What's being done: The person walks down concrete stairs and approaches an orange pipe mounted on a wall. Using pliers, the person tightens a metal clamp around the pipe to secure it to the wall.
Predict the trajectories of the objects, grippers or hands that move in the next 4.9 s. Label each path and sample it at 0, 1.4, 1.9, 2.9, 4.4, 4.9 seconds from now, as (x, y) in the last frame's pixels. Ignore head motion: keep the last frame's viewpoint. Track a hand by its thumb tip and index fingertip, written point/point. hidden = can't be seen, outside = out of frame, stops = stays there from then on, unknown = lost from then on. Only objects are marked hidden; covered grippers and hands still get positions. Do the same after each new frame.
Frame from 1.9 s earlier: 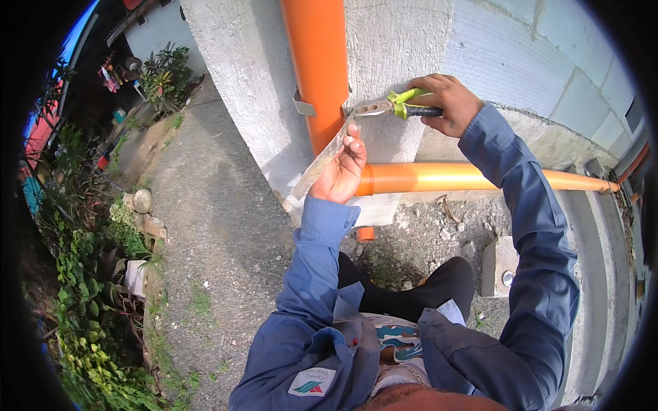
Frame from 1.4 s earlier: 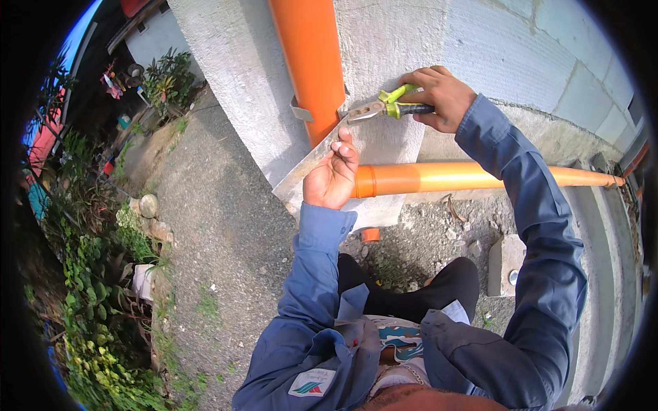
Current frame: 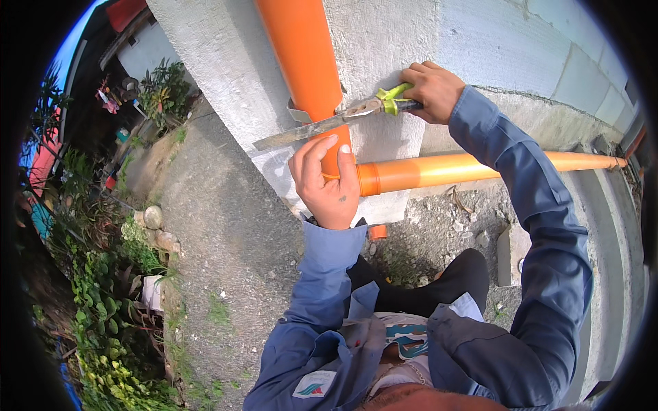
metal pipe strap: (306, 130) (332, 112) stops
left hand: (343, 151)/(332, 138) (328, 117)/(330, 107) (334, 117)/(332, 107) (331, 116)/(333, 107) (334, 114)/(337, 104) (329, 117)/(333, 107)
right hand: (408, 109)/(406, 98) (403, 110)/(404, 94) (402, 108)/(404, 83) (416, 103)/(392, 73) (421, 108)/(412, 90) (410, 108)/(402, 87)

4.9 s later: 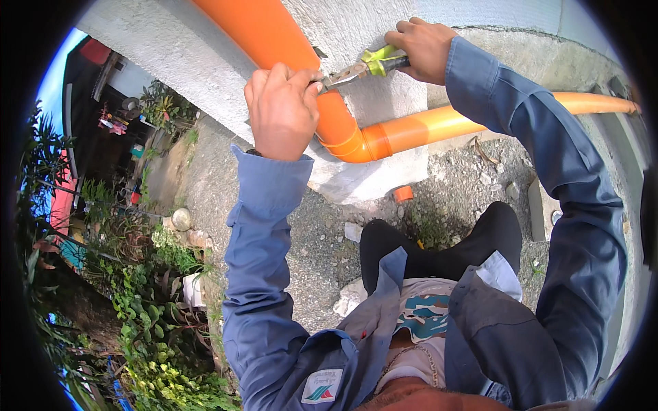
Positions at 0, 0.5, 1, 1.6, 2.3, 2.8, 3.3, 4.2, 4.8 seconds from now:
green-handled pliers: (370, 66) (363, 62) (365, 63) (353, 118) (394, 126) (314, 113) (313, 117) (326, 122) (332, 122)
metal pipe strap: (319, 82) (297, 102) (295, 100) (301, 96) (299, 95) (294, 98) (292, 97) (297, 89) (304, 86)
left hand: (315, 88)/(317, 77) (310, 106)/(272, 104) (303, 102)/(285, 118) (300, 104)/(289, 115) (297, 104)/(286, 116) (295, 103)/(283, 116) (289, 104)/(279, 114) (287, 104)/(280, 108) (292, 100)/(283, 107)
right hand: (405, 61)/(391, 40) (403, 49)/(385, 37) (403, 49)/(394, 33) (349, 140)/(368, 116) (352, 135)/(376, 120) (308, 150)/(334, 132) (294, 154)/(328, 137) (279, 153)/(318, 142) (303, 158)/(340, 142)

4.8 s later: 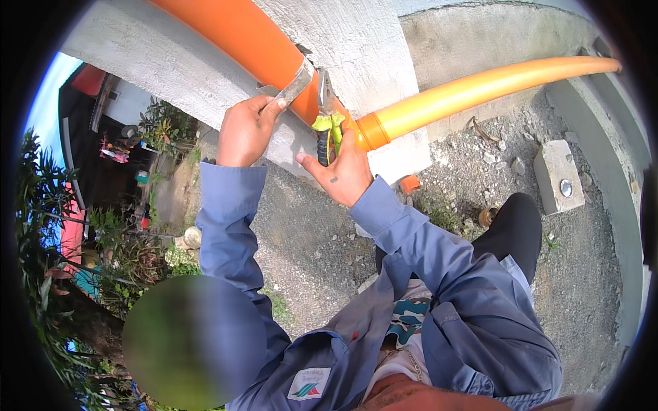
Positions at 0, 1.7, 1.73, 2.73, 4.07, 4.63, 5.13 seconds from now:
green-handled pliers: (326, 117) (395, 221) stops
metal pipe strap: (294, 87) (356, 101) (356, 101) (356, 101) (356, 101) (356, 101) (346, 104)
left hand: (283, 100)/(276, 108) (225, 182)/(219, 191) (225, 182)/(219, 191) (393, 303)/(361, 288) (310, 228)/(282, 219) (347, 86)/(265, 91) (332, 88)/(279, 86)
right hand: (301, 155)/(336, 136) (390, 134)/(389, 116) (391, 135)/(389, 117) (404, 119)/(401, 103) (402, 141)/(405, 123) (378, 116)/(382, 85) (335, 117)/(337, 80)

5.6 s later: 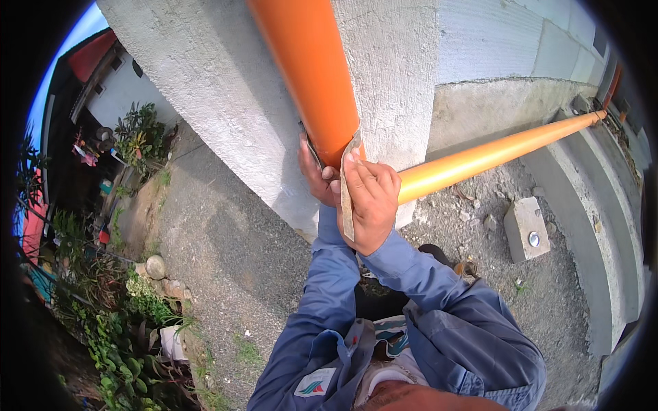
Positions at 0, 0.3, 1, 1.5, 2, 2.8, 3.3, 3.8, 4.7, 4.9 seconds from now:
metal pipe strap: (345, 185) (329, 179) (312, 171) (324, 177) (322, 167) (317, 165) (313, 164) (320, 171) stops
left hand: (330, 172)/(307, 144) (347, 172)/(316, 149) (330, 159)/(317, 135) (345, 158)/(313, 138) (327, 155)/(313, 135) (309, 165)/(311, 135) (308, 165)/(314, 135) (326, 153)/(315, 133) (316, 158)/(313, 135) (314, 157)/(311, 136)
right hand: (339, 188)/(350, 154) (334, 185)/(343, 151) (329, 178)/(341, 148) (354, 151)/(358, 140) (353, 147)/(376, 136) (349, 153)/(374, 140) (343, 154)/(367, 142) (354, 155)/(369, 158) (336, 155)/(365, 156) (337, 155)/(369, 158)

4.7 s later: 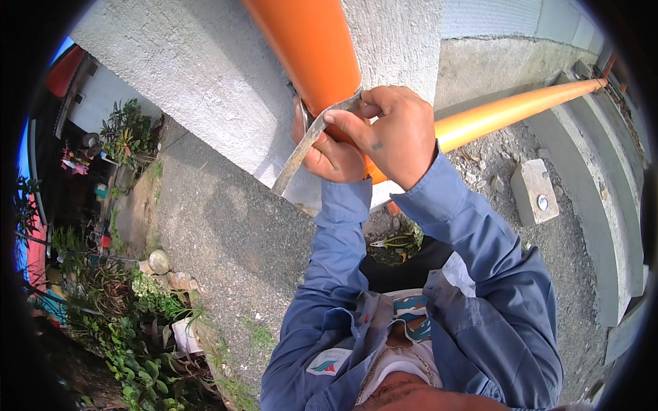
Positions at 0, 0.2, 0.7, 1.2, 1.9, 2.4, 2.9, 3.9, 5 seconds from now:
metal pipe strap: (311, 135) (310, 137) (307, 141) (306, 129) (307, 125) (319, 141) (345, 134) (344, 128) (324, 126)
left hand: (311, 124)/(305, 100) (308, 123)/(303, 101) (307, 129)/(311, 108) (289, 142)/(296, 118) (317, 123)/(316, 114) (335, 124)/(327, 116) (352, 132)/(340, 124) (338, 119)/(317, 105) (347, 127)/(305, 110)
right hand: (334, 119)/(368, 117) (336, 119)/(372, 119) (341, 119)/(371, 99) (343, 115)/(373, 104) (338, 109)/(373, 112) (347, 114)/(377, 103) (347, 112)/(379, 101) (342, 106)/(375, 99) (335, 111)/(370, 101)

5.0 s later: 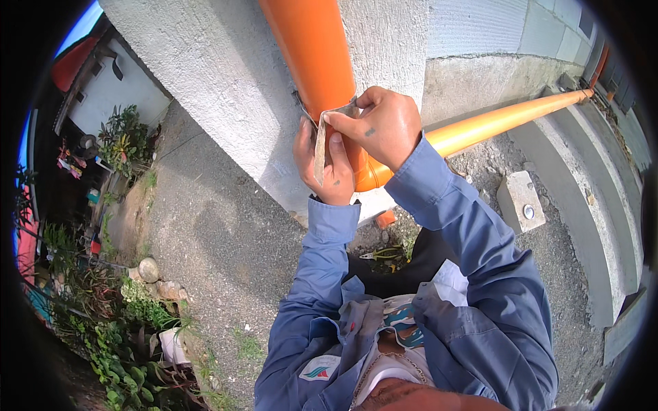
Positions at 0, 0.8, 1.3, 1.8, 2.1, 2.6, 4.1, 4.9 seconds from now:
metal pipe strap: (322, 134) (294, 139) (273, 146) (284, 127) (297, 127) (308, 124) stops
yellow-handled tin snips: hidden (401, 265) (401, 265) (401, 265) (401, 265) (389, 248) (361, 160) (358, 159)
left hand: (342, 135)/(306, 118) (301, 124)/(273, 132) (286, 121)/(269, 138) (281, 127)/(268, 140) (299, 124)/(283, 141) (299, 132)/(289, 147) (292, 132)/(287, 155) (296, 132)/(285, 151)
right hand: (333, 119)/(363, 113) (323, 107)/(340, 99) (359, 256)/(361, 249) (398, 264)/(406, 260) (390, 265)/(395, 261) (380, 253)/(377, 254) (333, 216)/(310, 179) (332, 217)/(324, 200)

